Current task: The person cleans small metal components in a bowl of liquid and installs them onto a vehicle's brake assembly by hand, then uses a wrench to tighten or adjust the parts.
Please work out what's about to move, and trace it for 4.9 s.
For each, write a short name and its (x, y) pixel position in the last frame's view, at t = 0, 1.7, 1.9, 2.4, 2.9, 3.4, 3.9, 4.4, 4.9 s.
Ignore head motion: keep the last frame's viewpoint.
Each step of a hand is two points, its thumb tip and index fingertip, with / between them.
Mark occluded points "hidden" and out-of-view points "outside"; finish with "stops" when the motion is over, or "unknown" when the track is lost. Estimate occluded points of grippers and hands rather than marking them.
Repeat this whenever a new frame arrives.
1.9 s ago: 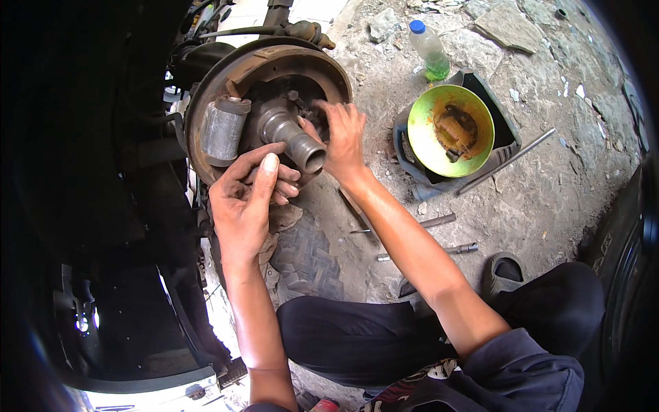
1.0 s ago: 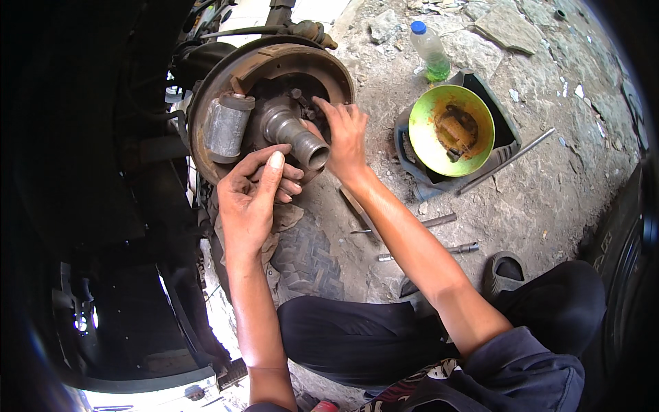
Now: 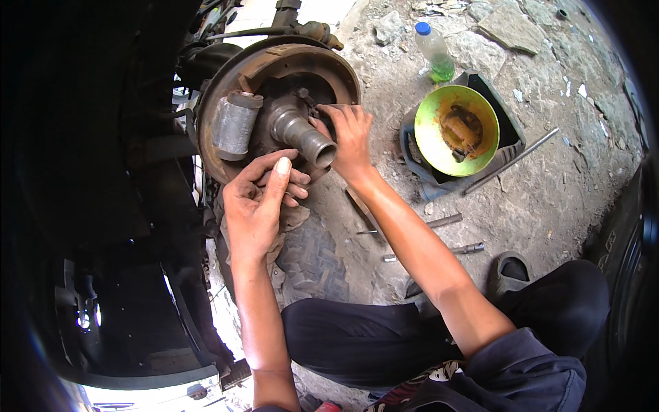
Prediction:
left hand: (287, 162)/(295, 154) (294, 170)/(301, 162) (293, 173)/(299, 163) (293, 174)/(299, 165) stops

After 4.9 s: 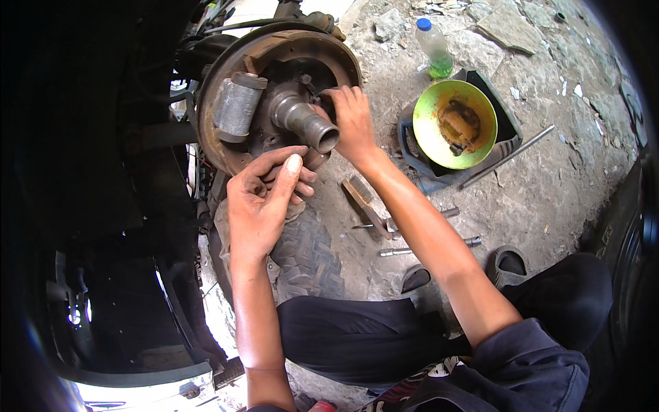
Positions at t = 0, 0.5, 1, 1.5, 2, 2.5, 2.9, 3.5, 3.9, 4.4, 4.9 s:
long chrome socket extension wrench: (430, 247) (430, 247) (430, 247) (430, 247) (430, 247) (430, 247) (430, 247) (427, 247) (440, 238) (397, 163) (389, 147)
right hand: (317, 106)/(327, 96) (315, 104)/(327, 97) (303, 85)/(319, 77) (302, 82)/(315, 74) (299, 75)/(315, 87) (293, 86)/(314, 81) (431, 207)/(432, 191) (454, 243)/(450, 234) (465, 247)/(478, 241) (442, 209)/(439, 190) (444, 198)/(421, 155)

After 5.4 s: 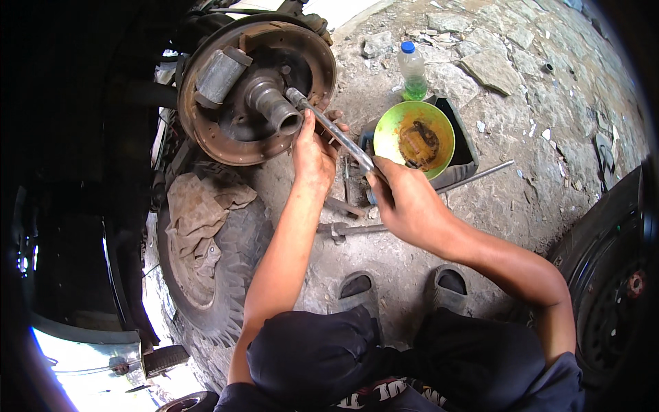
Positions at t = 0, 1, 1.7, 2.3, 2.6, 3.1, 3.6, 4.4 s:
long chrome socket extension wrench: (342, 137) (340, 152) (338, 125) (334, 125) (329, 124) (324, 124) (330, 122) (326, 126)
left hand: (306, 109)/(322, 101) (308, 117)/(325, 110) (310, 101)/(321, 89) (314, 94)/(333, 88) (312, 93)/(329, 85) (317, 94)/(328, 88) (319, 99)/(333, 91) (321, 99)/(331, 100)
right hand: (370, 176)/(370, 181) (369, 185)/(365, 206) (382, 161)/(370, 178) (377, 174)/(372, 156) (388, 190)/(390, 144) (393, 159)/(392, 159) (394, 155)/(379, 178) (388, 143)/(378, 160)

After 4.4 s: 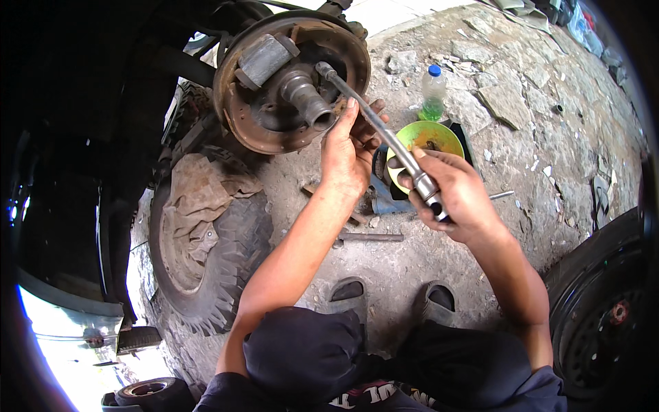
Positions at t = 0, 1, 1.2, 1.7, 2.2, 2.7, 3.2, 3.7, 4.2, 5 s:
long chrome socket extension wrench: (380, 126) (377, 115) (375, 117) (383, 117) (384, 118) (387, 116) (394, 115) (389, 123) (395, 126) (355, 198)
left hand: (355, 102)/(363, 105) (360, 100)/(375, 102) (356, 101)/(373, 103) (364, 97)/(381, 95) (373, 93)/(388, 96) (379, 98)/(397, 97) (377, 89)/(398, 91) (367, 84)/(387, 89) (378, 94)/(397, 97) (345, 166)/(362, 175)
right hand: (416, 154)/(401, 169) (403, 160)/(409, 178) (402, 154)/(389, 178) (409, 156)/(409, 161) (404, 172)/(411, 154) (420, 160)/(422, 164) (422, 172)/(433, 159) (417, 166)/(420, 175) (415, 173)/(423, 192) (331, 62)/(336, 78)

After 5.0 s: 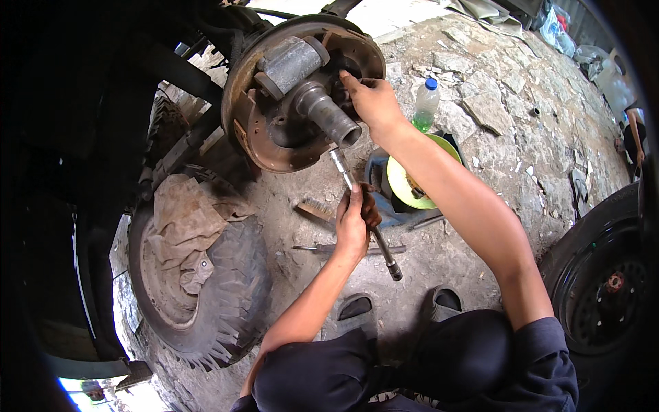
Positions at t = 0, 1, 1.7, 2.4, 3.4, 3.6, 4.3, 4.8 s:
long chrome socket extension wrench: (366, 214) hidden (373, 221) (367, 220) (390, 229) (388, 230) (383, 230) (376, 231)
dark hex-head bolt: (339, 82) (340, 81) (340, 82) (378, 102) hidden hidden hidden hidden
right hand: (340, 75)/(342, 92) (344, 83)/(344, 80) (343, 87)/(343, 83) (384, 112)/(381, 100) (425, 188)/(425, 185) (426, 183)/(425, 180) (417, 185)/(418, 179) (360, 95)/(360, 82)

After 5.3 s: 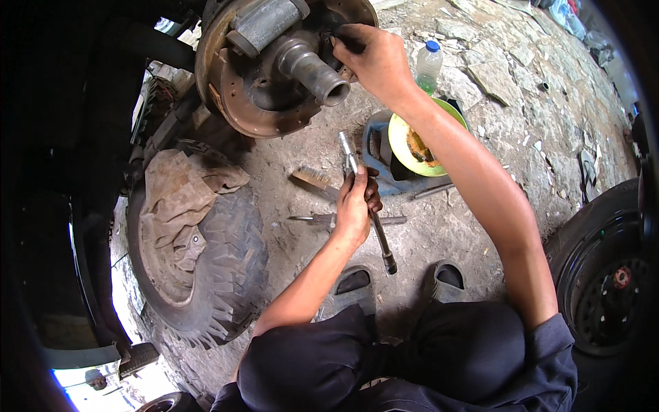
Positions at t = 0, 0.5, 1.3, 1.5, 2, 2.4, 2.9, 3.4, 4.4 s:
right hand: (339, 45)/(341, 29) (337, 53)/(338, 31) (331, 42)/(336, 35) (326, 43)/(339, 41) (324, 40)/(342, 39) (320, 39)/(343, 45) (320, 37)/(343, 45) (321, 33)/(339, 41) (320, 30)/(336, 46)

